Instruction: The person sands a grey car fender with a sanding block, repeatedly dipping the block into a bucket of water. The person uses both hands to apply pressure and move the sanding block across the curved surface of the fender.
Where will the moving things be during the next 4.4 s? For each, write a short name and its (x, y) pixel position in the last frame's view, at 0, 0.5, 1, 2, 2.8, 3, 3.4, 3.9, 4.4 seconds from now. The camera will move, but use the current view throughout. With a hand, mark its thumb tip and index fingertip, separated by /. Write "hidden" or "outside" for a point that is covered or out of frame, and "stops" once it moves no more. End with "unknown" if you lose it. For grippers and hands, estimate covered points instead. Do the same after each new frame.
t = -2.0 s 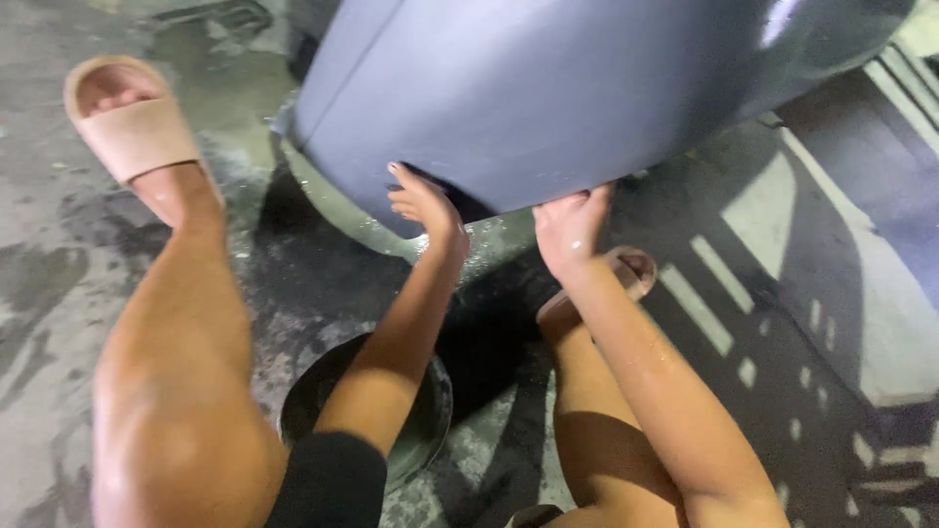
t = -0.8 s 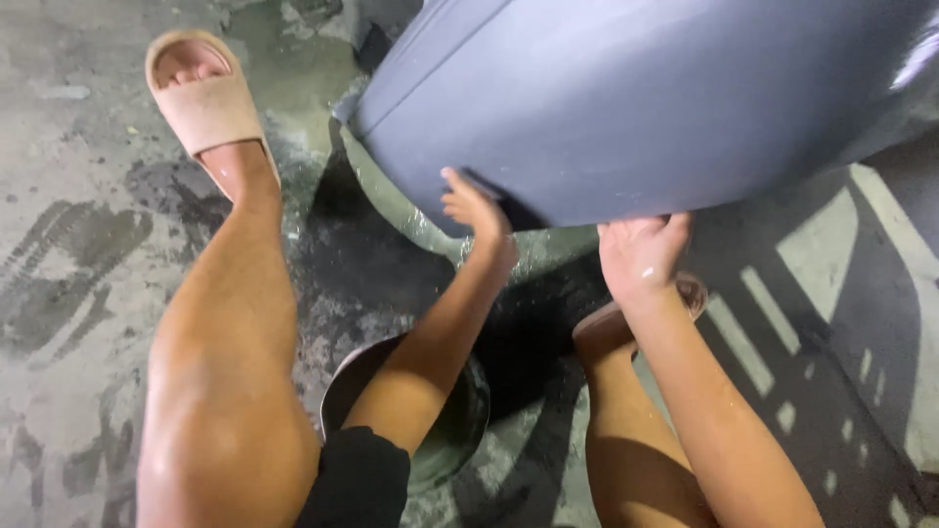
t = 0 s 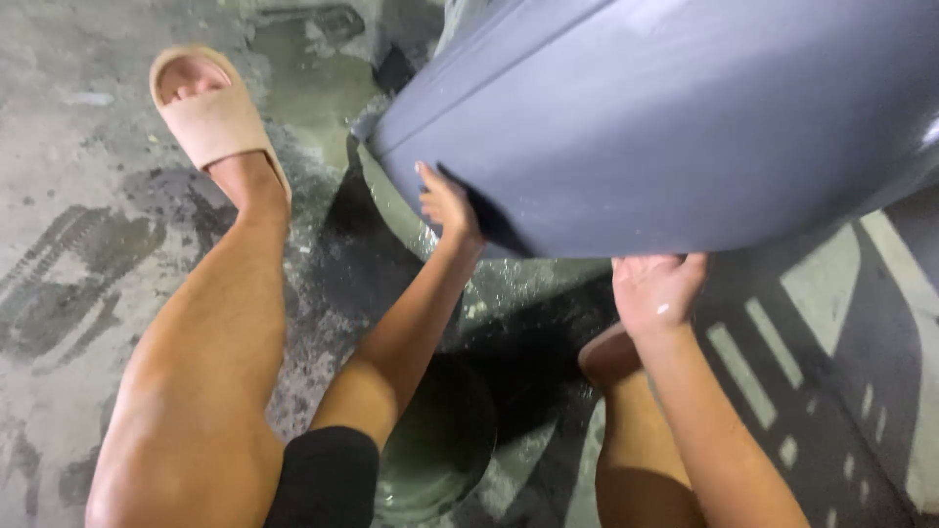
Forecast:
black sanding block: (456, 194) (449, 169) (498, 199) (509, 186) (519, 154) (562, 215) (657, 138) (688, 140) (568, 192)
round bucket of murky water: (415, 437) (415, 437) (415, 437) (415, 437) (415, 437) (415, 437) (415, 437) (415, 437) (440, 427)
left hand: (418, 160)/(424, 194) (417, 135)/(429, 169) (459, 161)/(454, 199) (501, 169)/(466, 168) (579, 180)/(509, 128) (623, 255)/(561, 180) (648, 259)/(684, 165) (675, 265)/(737, 185) (576, 246)/(609, 207)
right hand: (717, 229)/(665, 190) (725, 221)/(681, 187) (729, 235)/(674, 198) (726, 223)/(673, 185) (720, 222)/(672, 186) (726, 224)/(663, 207) (742, 226)/(695, 181) (720, 232)/(690, 202) (502, 381)/(494, 378)

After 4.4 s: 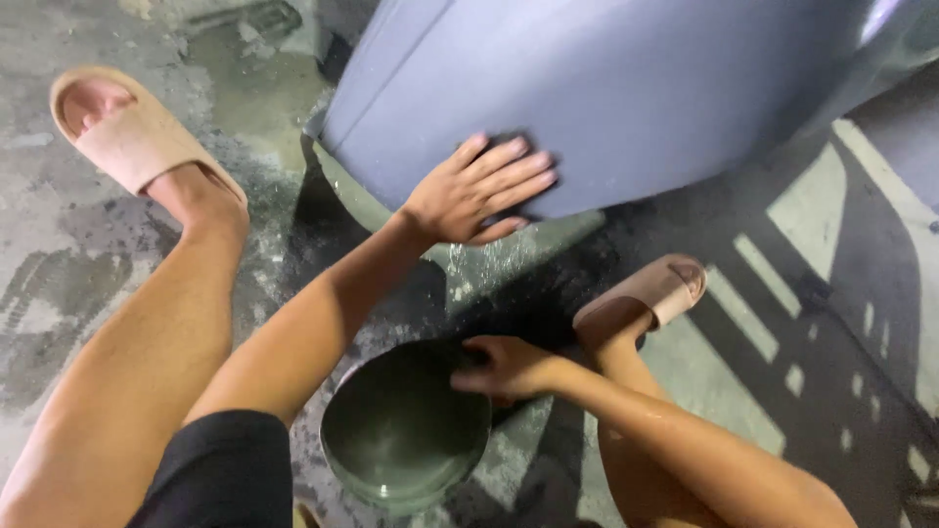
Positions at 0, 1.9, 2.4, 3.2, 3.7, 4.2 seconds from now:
black sanding block: (508, 164) (451, 168) (425, 196) (419, 200) (447, 202) (493, 205)
round bucket of murky water: (406, 424) (489, 441) stops
left hand: (525, 220)/(550, 174) (437, 167)/(406, 163) (377, 173)/(391, 198) (369, 169)/(405, 178) (372, 153)/(411, 185) (515, 210)/(478, 189)
right hand: (473, 366)/(467, 364) (671, 174)/(633, 131) (667, 178)/(628, 140) (663, 182)/(642, 222) (669, 183)/(643, 216) (692, 190)/(618, 149)

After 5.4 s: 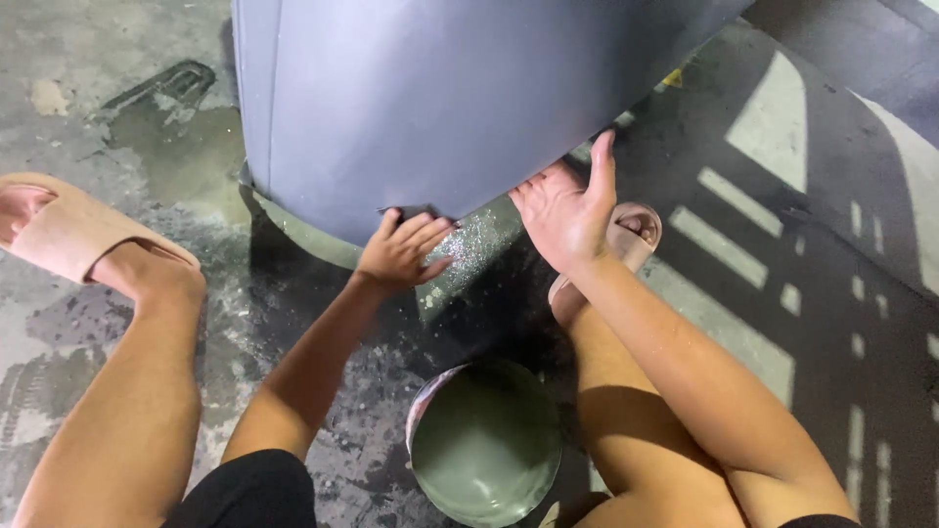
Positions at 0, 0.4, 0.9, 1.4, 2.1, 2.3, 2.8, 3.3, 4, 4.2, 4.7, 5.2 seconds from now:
black sanding block: (415, 221) (464, 199) (414, 224) (395, 224) (438, 199) (398, 233) (482, 166) (405, 234) (377, 203) (357, 240) (417, 207) (385, 190)
left hand: (451, 257)/(452, 224) (495, 256)/(502, 202) (458, 268)/(449, 226) (441, 252)/(430, 219) (484, 240)/(482, 199) (438, 278)/(429, 240) (529, 239)/(531, 176) (463, 240)/(398, 220) (317, 197)/(340, 209) (287, 220)/(329, 217) (379, 196)/(388, 221) (390, 182)/(353, 193)
right hand: (619, 137)/(516, 133) (614, 140)/(519, 148) (618, 139)/(528, 148) (618, 134)/(527, 145) (619, 130)/(526, 150) (608, 141)/(525, 157) (605, 157)/(541, 156) (612, 149)/(540, 154) (606, 144)/(537, 145) (605, 150)/(536, 149) (594, 141)/(524, 139) (597, 144)/(525, 141)

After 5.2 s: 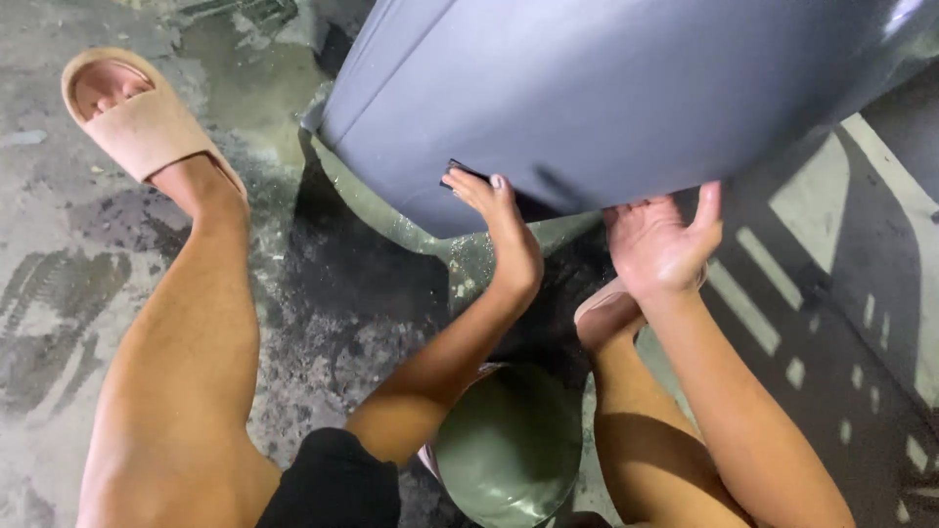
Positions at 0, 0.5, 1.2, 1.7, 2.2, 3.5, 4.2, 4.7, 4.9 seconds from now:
black sanding block: (472, 180) (450, 194) (453, 137) (440, 143) (419, 172) (480, 79) outside (435, 143) outside
left hand: (484, 174)/(437, 176) (429, 184)/(408, 174) (494, 173)/(443, 118) (505, 187)/(445, 124) (427, 156)/(382, 134) (560, 139)/(496, 40) (761, 109)/outside (495, 174)/(436, 114) (733, 65)/outside
right hand: (719, 190)/(649, 170) (714, 196)/(651, 180) (718, 197)/(654, 174) (712, 197)/(649, 185) (715, 200)/(651, 185) (716, 203)/(647, 178) (708, 199)/(650, 196) (703, 203)/(645, 210) (698, 198)/(658, 201)

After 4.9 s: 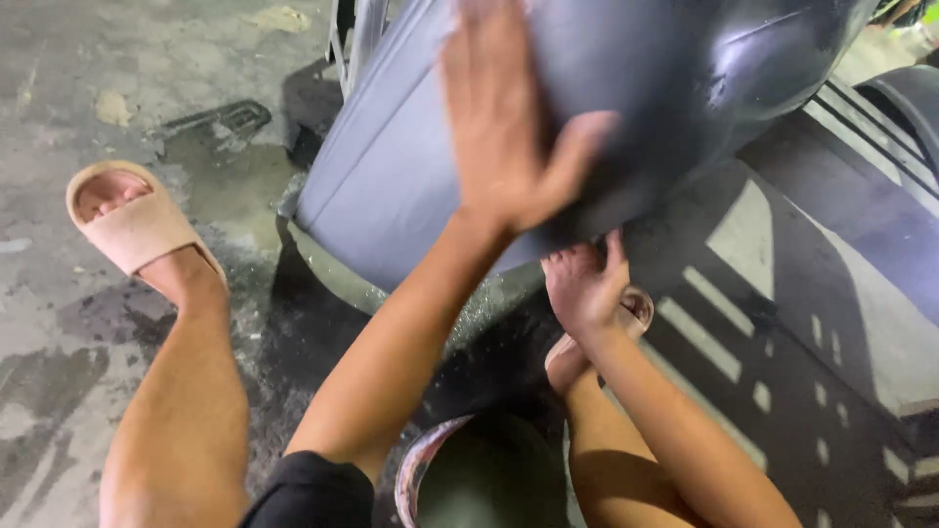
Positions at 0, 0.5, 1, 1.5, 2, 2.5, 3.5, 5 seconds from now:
black sanding block: (491, 29) (393, 204) (568, 21) (398, 190) (533, 57) (380, 198) (362, 240) (588, 117)
left hand: (604, 131)/(533, 28) (465, 239)/(405, 181) (639, 153)/(607, 26) (457, 238)/(426, 185) (591, 162)/(569, 55) (429, 255)/(409, 200) (402, 252)/(353, 217) (647, 243)/(660, 134)
right hand: (614, 231)/(581, 237) (623, 241)/(572, 231) (626, 240)/(579, 223) (614, 235)/(567, 219) (610, 233)/(564, 228) (613, 239)/(562, 231) (613, 239)/(568, 220) (602, 247)/(588, 248)

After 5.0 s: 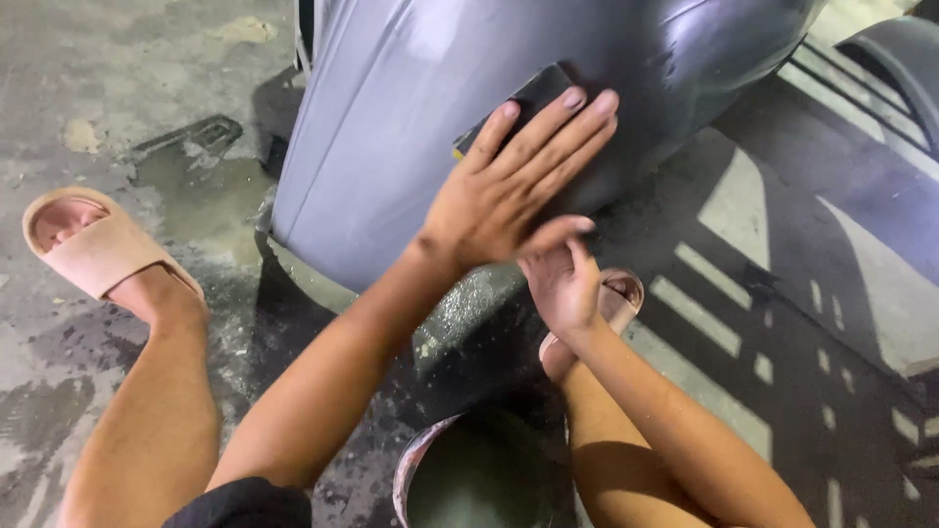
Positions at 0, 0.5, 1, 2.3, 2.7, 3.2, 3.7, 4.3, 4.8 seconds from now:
black sanding block: (521, 114) (404, 214) (463, 179) (451, 272) (582, 168) (452, 276) (413, 297) (368, 332) (407, 359)
left hand: (598, 237)/(597, 124) (466, 276)/(443, 206) (539, 254)/(524, 173) (489, 318)/(496, 276) (643, 268)/(641, 171) (480, 308)/(490, 281) (422, 322)/(448, 306) (378, 340)/(405, 321) (437, 370)/(432, 345)
right hand: (569, 243)/(553, 245) (566, 240)/(518, 231) (562, 239)/(528, 253) (598, 230)/(526, 220) (599, 244)/(545, 227) (606, 231)/(532, 224) (593, 232)/(528, 226) (492, 434)/(489, 428) (469, 511)/(487, 500)

